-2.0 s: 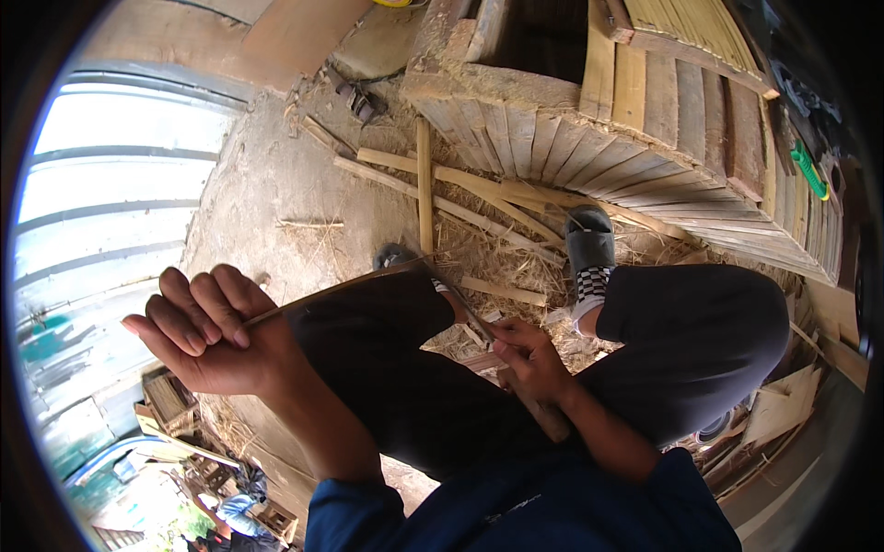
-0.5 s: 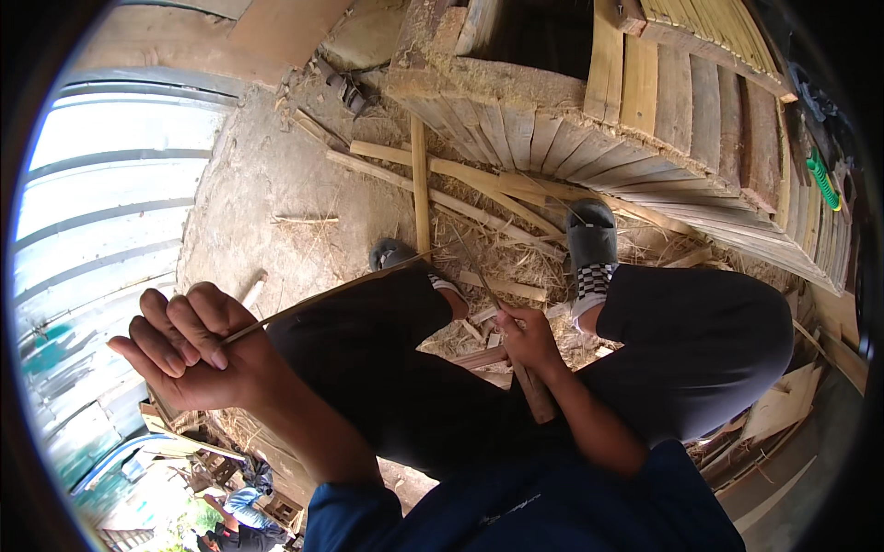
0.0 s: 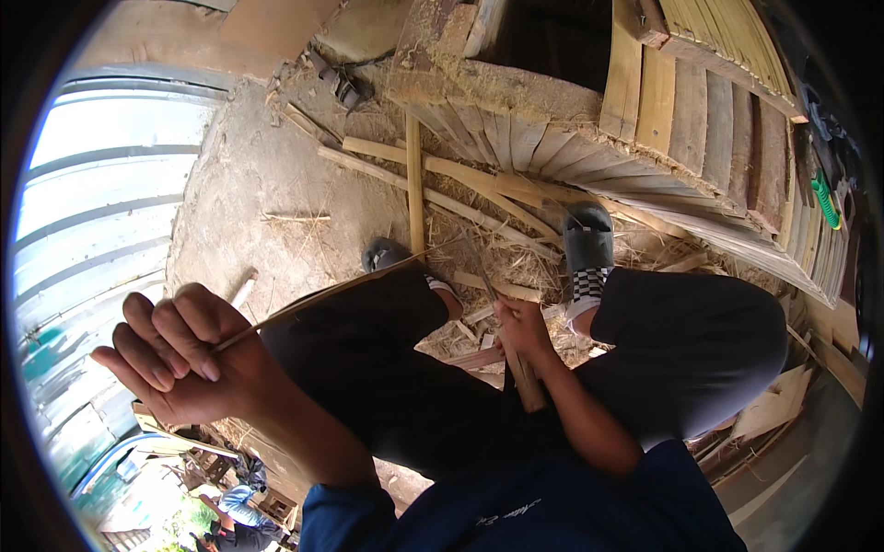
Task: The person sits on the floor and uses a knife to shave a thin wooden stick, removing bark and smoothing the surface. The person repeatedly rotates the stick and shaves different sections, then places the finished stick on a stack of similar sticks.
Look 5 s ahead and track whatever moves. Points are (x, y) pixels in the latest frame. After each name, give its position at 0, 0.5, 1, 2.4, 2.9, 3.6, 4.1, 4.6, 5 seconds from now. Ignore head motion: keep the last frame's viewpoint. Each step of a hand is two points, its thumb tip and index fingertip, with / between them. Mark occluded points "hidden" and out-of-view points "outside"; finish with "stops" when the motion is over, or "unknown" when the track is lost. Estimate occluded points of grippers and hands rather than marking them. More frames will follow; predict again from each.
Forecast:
thin bamboo strip: (325, 293) (318, 288) (311, 307) (175, 313) (239, 300) (297, 256) (267, 236) (269, 242) (304, 131)
large knife with wooden handle: (503, 317) (504, 304) (506, 296) (564, 345) (528, 394) (353, 196) (329, 193) (329, 202) (362, 120)
right hand: (496, 306)/(491, 302) (500, 297)/(497, 292) (501, 295)/(499, 297) (569, 386)/(544, 355) (557, 454)/(538, 415) (301, 234)/(311, 192) (291, 226)/(310, 213) (293, 236)/(309, 229) (297, 128)/(314, 142)

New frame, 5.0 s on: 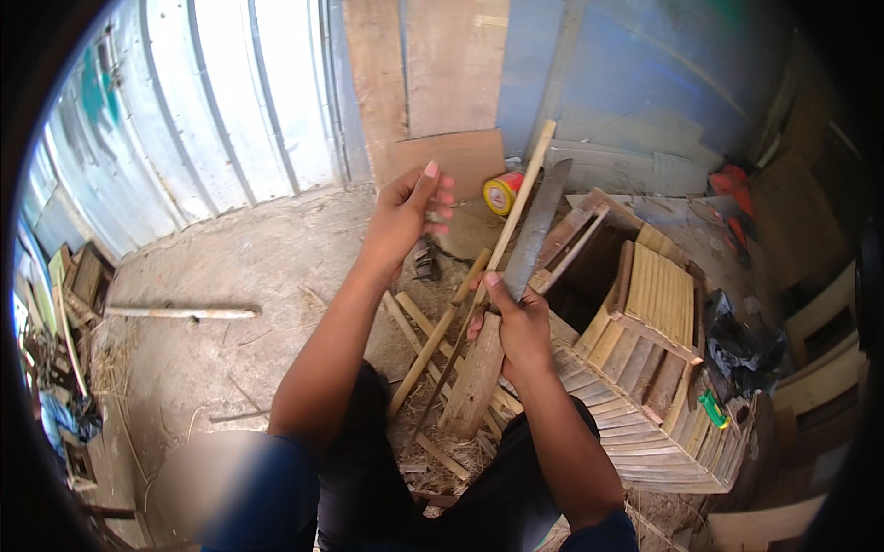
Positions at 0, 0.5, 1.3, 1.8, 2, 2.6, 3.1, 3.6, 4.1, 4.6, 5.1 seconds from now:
thin bamboo strip: (486, 276) (560, 276) (551, 292) (414, 244) (328, 182) (354, 181) (412, 180) (434, 223) (442, 247) (485, 254) (454, 237)
large knife with wooden handle: (508, 290) (578, 300) (622, 302) (542, 309) (515, 333) (553, 415) (535, 405) (508, 372) (544, 401) (514, 374) (549, 375)
left hand: (438, 168)/(453, 190) (533, 294)/(529, 303) (512, 360)/(499, 356) (257, 226)/(309, 158) (137, 135)/(204, 76) (175, 93)/(255, 67) (239, 65)/(338, 69) (206, 103)/(334, 175) (177, 153)/(332, 226) (206, 161)/(377, 240) (199, 127)/(355, 200)
right hand: (492, 274)/(480, 282) (588, 264)/(577, 269) (629, 271)/(620, 265) (562, 263)/(545, 262) (516, 297)/(497, 301) (547, 416)/(565, 369) (526, 423)/(544, 369) (506, 437)/(528, 363) (513, 441)/(546, 374) (515, 447)/(530, 380) (535, 439)/(566, 369)

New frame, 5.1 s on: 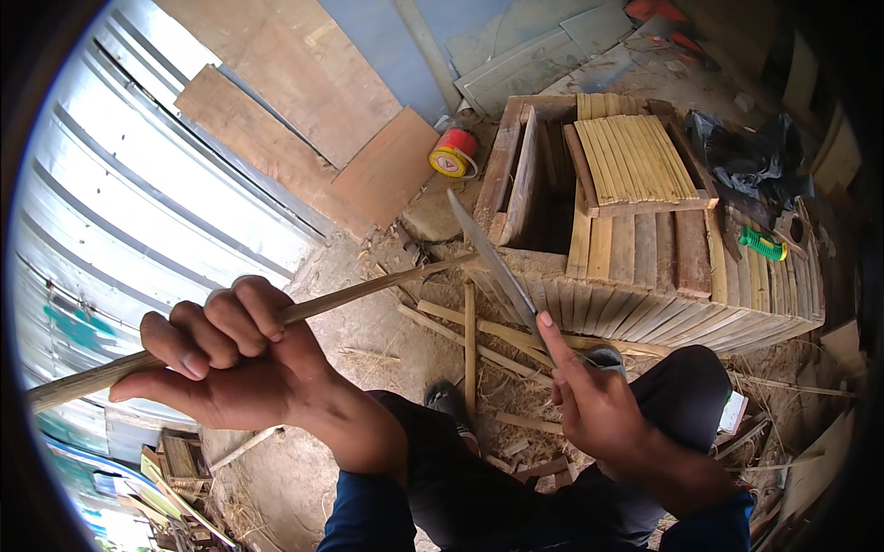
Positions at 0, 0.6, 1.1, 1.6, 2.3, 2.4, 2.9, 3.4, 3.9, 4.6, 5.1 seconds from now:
thin bamboo strip: (296, 312) (226, 167) (231, 160) (217, 177) (210, 203) (209, 210) (213, 186) (221, 163) (221, 187) (230, 155) (233, 215)
large knife with wooden handle: (539, 328) (494, 318) (486, 298) (494, 301) (551, 301) (480, 321) (485, 302) (518, 273) (544, 304) (549, 350) (489, 306)
left hand: (117, 390)/(190, 369) (130, 200)/(213, 183) (147, 173)/(222, 167) (144, 195)/(220, 184) (137, 219)/(218, 211) (134, 225)/(214, 225) (138, 205)/(224, 194) (145, 177)/(232, 170) (141, 200)/(227, 190) (138, 159)/(227, 163) (127, 252)/(229, 229)
right hand: (567, 394)/(544, 319) (520, 381)/(501, 309) (519, 363)/(496, 293) (529, 374)/(501, 301) (524, 356)/(536, 269) (501, 374)/(491, 301) (513, 372)/(495, 292) (529, 354)/(531, 267) (548, 346)/(556, 289) (544, 395)/(554, 343) (501, 321)/(479, 308)

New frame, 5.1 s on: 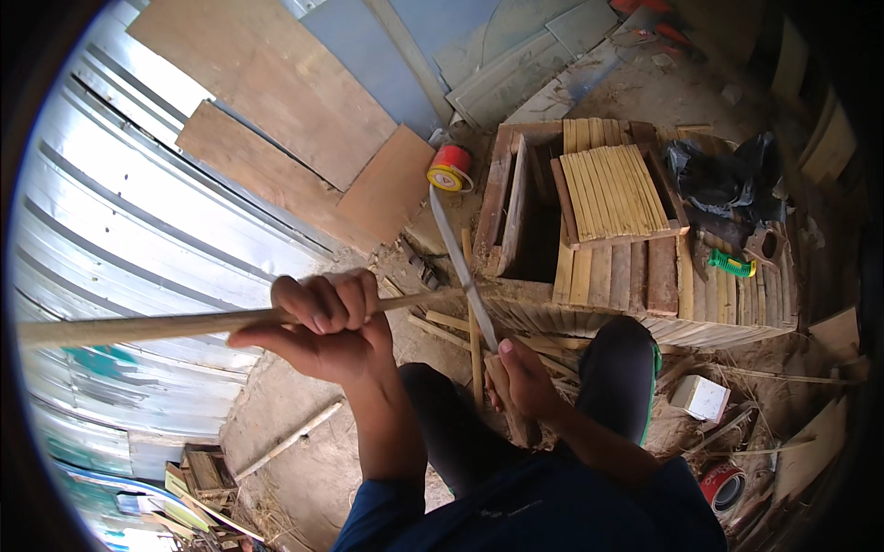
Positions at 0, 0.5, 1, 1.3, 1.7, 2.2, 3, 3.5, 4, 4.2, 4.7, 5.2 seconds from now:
thin bamboo strip: (307, 316) (302, 337) (298, 329) (304, 325) (312, 313) (310, 296) (282, 246) (310, 235) (309, 272) (305, 264) (315, 266) (316, 257)
large knife with wooden handle: (489, 334) (495, 322) (486, 335) (464, 322) (455, 324) (475, 330) (553, 369) (544, 375) (513, 375) (529, 372) (523, 366) (527, 359)
left hand: (221, 349)/(308, 328) (220, 370)/(304, 351) (221, 362)/(303, 338) (229, 356)/(312, 330) (230, 342)/(313, 322) (237, 314)/(317, 312) (233, 233)/(300, 243) (251, 216)/(327, 238) (254, 270)/(332, 299) (251, 265)/(326, 291) (259, 267)/(337, 298) (258, 260)/(338, 291)
right hand: (499, 348)/(481, 334) (500, 336)/(486, 353) (487, 348)/(480, 365) (478, 342)/(475, 351) (476, 345)/(470, 354) (488, 353)/(482, 365) (560, 385)/(564, 354) (553, 396)/(549, 361) (531, 409)/(518, 377) (543, 408)/(535, 376) (538, 407)/(528, 371) (539, 390)/(532, 354)

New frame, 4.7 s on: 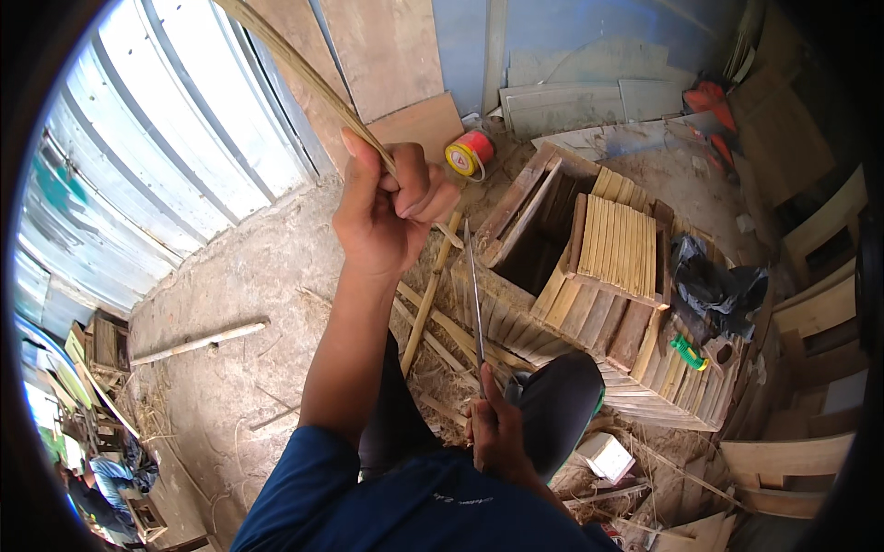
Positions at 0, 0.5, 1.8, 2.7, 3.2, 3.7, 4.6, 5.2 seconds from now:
thin bamboo strip: (389, 166) (395, 157) (398, 168) (376, 137) (332, 173) (345, 185) (359, 208) (333, 180)
large knife with wooden handle: (482, 359) (487, 355) (489, 351) (485, 349) (490, 367) (471, 371) (510, 362) (474, 350)
left hand: (328, 133)/(389, 209) (331, 125)/(394, 203) (333, 138)/(403, 210) (320, 113)/(390, 171) (278, 163)/(352, 200) (291, 174)/(364, 220) (296, 199)/(378, 241) (275, 165)/(346, 215)
right hand: (481, 403)/(486, 366) (488, 388)/(493, 352) (494, 395)/(497, 357) (486, 382)/(491, 347) (489, 402)/(496, 365) (476, 409)/(475, 372) (490, 402)/(499, 358) (476, 384)/(481, 344)

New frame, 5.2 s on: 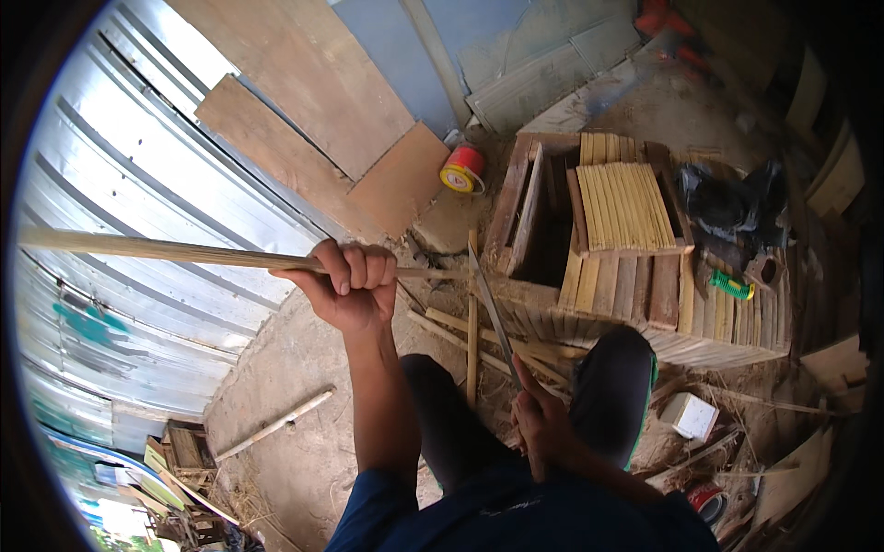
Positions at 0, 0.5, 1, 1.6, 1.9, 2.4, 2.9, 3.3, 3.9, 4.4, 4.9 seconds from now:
thin bamboo strip: (315, 264) (324, 255) (372, 228) (341, 267) (355, 278) (342, 309) (339, 322) (335, 320) (341, 289) (345, 336) (357, 359)
large knife with wooden handle: (510, 362) (524, 353) (541, 356) (558, 365) (559, 362) (533, 368) (514, 360) (531, 365) (509, 357) (543, 362) (500, 377)
left hand: (264, 270)/(337, 288) (270, 261)/(348, 284) (361, 249)/(430, 281) (276, 275)/(367, 296) (291, 296)/(384, 302) (282, 336)/(376, 323) (282, 346)/(378, 331) (289, 338)/(378, 331) (328, 309)/(403, 303) (290, 370)/(376, 337) (315, 388)/(398, 357)
right hand: (520, 393)/(516, 353) (532, 398)/(528, 360) (551, 400)/(545, 358) (567, 404)/(560, 364) (567, 402)/(562, 364) (533, 405)/(525, 365) (520, 400)/(515, 360) (520, 401)/(511, 363) (519, 396)/(512, 362) (542, 397)/(545, 359) (519, 413)/(513, 376)

